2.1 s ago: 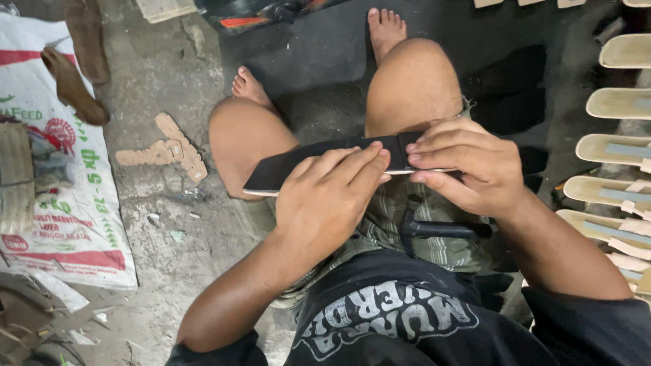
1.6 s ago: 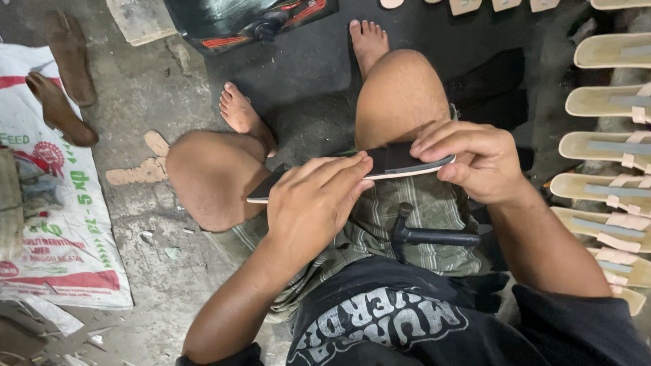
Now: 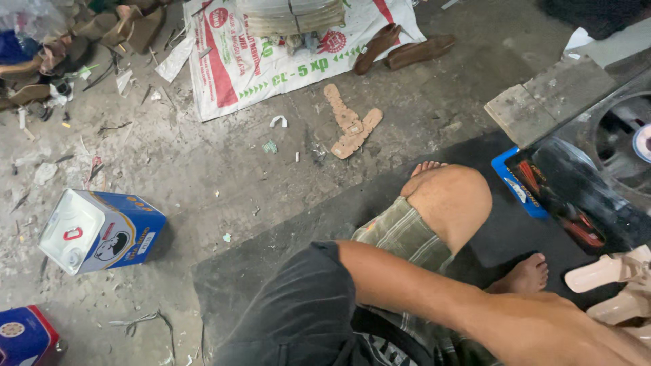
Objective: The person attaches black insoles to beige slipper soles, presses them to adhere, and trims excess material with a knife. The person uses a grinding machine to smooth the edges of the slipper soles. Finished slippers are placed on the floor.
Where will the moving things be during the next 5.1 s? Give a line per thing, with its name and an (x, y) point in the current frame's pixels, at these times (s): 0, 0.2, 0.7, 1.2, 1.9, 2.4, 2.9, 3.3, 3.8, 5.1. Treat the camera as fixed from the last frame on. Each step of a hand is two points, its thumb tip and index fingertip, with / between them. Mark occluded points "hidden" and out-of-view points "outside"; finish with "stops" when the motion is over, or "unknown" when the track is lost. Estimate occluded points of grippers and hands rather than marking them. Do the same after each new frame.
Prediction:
beige buckle slipper with black sole: hidden outside outside outside outside outside outside outside (595, 325) (468, 335)
left hand: outside outside outside outside/(554, 365) outside outside outside outside (514, 364)/(517, 341) (458, 338)/(497, 269)
right hand: (590, 342)/(608, 330) outside/(606, 365) outside outside outside outside outside outside outside/(576, 344) outside

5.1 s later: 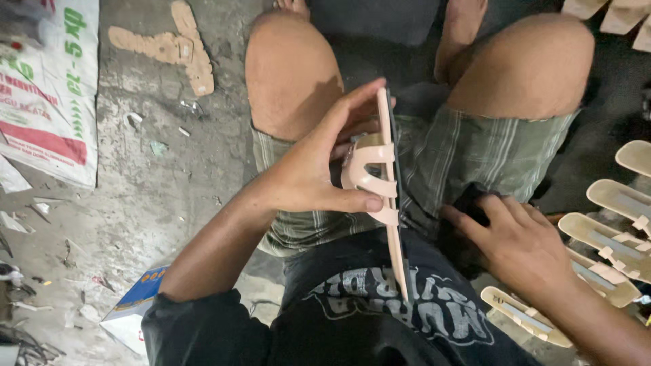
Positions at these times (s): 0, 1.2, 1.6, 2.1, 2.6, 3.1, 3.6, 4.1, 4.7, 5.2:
beige buckle slipper with black sole: (387, 188) (381, 186) (385, 188) (386, 187) (383, 187) (382, 182) (402, 148) (414, 169) (422, 176) (440, 149)
black-handled hammer: (470, 203) (467, 233) (473, 231) (475, 202) (467, 191) (472, 166) (503, 152) (524, 209) (535, 205) (583, 247)
left hand: (376, 205)/(370, 82) (386, 211)/(390, 121) (388, 209)/(394, 127) (387, 196)/(397, 122) (384, 178)/(381, 91) (385, 164)/(390, 89) (401, 147)/(409, 73) (418, 193)/(430, 135) (422, 184)/(430, 160) (439, 207)/(467, 100)
right hand: (473, 238)/(447, 204) (420, 239)/(421, 226) (423, 235)/(419, 219) (420, 215)/(417, 200) (418, 193)/(423, 181) (419, 177)/(421, 162) (446, 166)/(449, 151) (456, 207)/(457, 193) (465, 206)/(472, 190) (502, 234)/(512, 218)

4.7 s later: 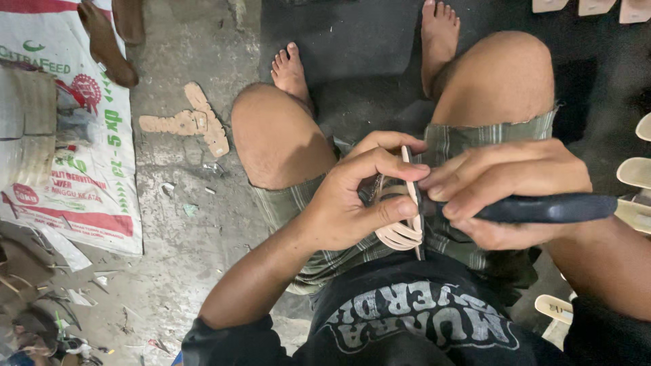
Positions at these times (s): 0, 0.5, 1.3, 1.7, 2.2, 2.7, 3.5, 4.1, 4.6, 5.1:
beige buckle slipper with black sole: (409, 198) (405, 168) (396, 242) (398, 243) (403, 195) (395, 209) (408, 217) (406, 209) (392, 206) (404, 210)
black-handled hammer: (519, 208) (561, 241) (477, 267) (478, 253) (487, 268) (489, 266) (499, 270) (509, 268) (492, 271) (502, 272)
left hand: (410, 206)/(413, 182) (415, 229)/(418, 128) (402, 277)/(417, 230) (407, 269)/(419, 232) (408, 221)/(353, 145) (405, 267)/(392, 185) (414, 292)/(417, 224) (414, 283)/(408, 199) (387, 244)/(399, 211) (410, 262)/(418, 221)
right hand: (454, 220)/(455, 204) (486, 244)/(487, 227) (436, 279)/(438, 270) (437, 273)/(434, 258) (429, 250)/(445, 224) (446, 280)/(447, 266) (448, 293)/(446, 280) (457, 288)/(452, 273) (450, 283)/(450, 270) (452, 288)/(448, 272)

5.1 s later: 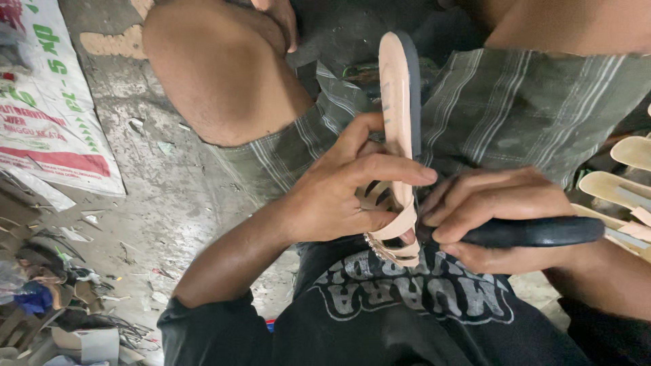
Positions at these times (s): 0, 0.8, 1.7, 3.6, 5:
beige buckle slipper with black sole: (401, 153) (387, 156) (378, 154) outside outside
black-handled hammer: (511, 233) (499, 215) (507, 223) (559, 192) (559, 192)
left hand: (404, 218)/(418, 174) (392, 204)/(389, 102) (390, 165)/(352, 22) outside unknown
right hand: (450, 250)/(448, 233) (438, 229)/(440, 212) (481, 209)/(455, 173) unknown

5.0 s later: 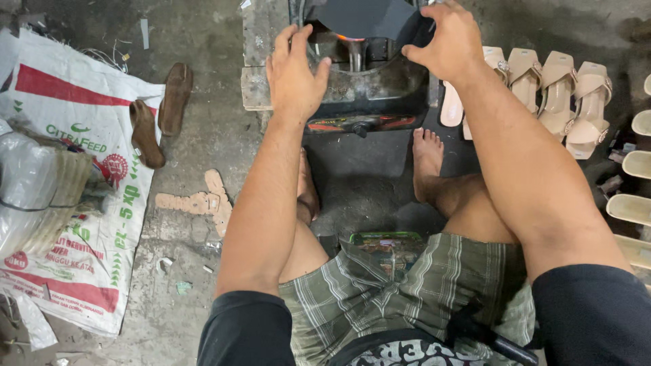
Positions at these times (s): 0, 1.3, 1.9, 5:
black rubber sole: (366, 18) (325, 55) (398, 233) (463, 265)
left hand: (331, 55)/(310, 11) (330, 82)/(308, 55) (372, 230)/(374, 215) (356, 148)/(316, 111)

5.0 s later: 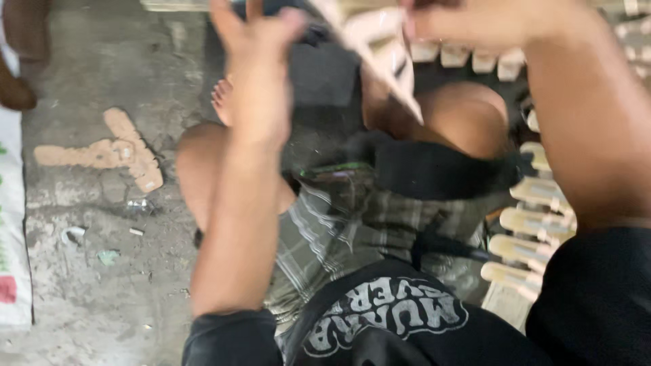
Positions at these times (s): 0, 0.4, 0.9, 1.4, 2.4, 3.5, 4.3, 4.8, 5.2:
black rubber sole: (442, 171) (444, 189) (569, 240) (421, 270) (413, 276) (440, 220) (453, 250) (445, 265) (425, 244)
beige slipper with gray shank strip: hidden (389, 220) (395, 243) (386, 244) (377, 230) (405, 201) (413, 220) (421, 224) (409, 208)
left hand: (314, 28)/outside (376, 200)/(361, 140) (387, 232)/(370, 175) (358, 249)/(385, 192) (394, 259)/(393, 208) (413, 267)/(405, 242) (427, 223)/(429, 200) (425, 235)/(428, 204) (387, 211)/(386, 195)

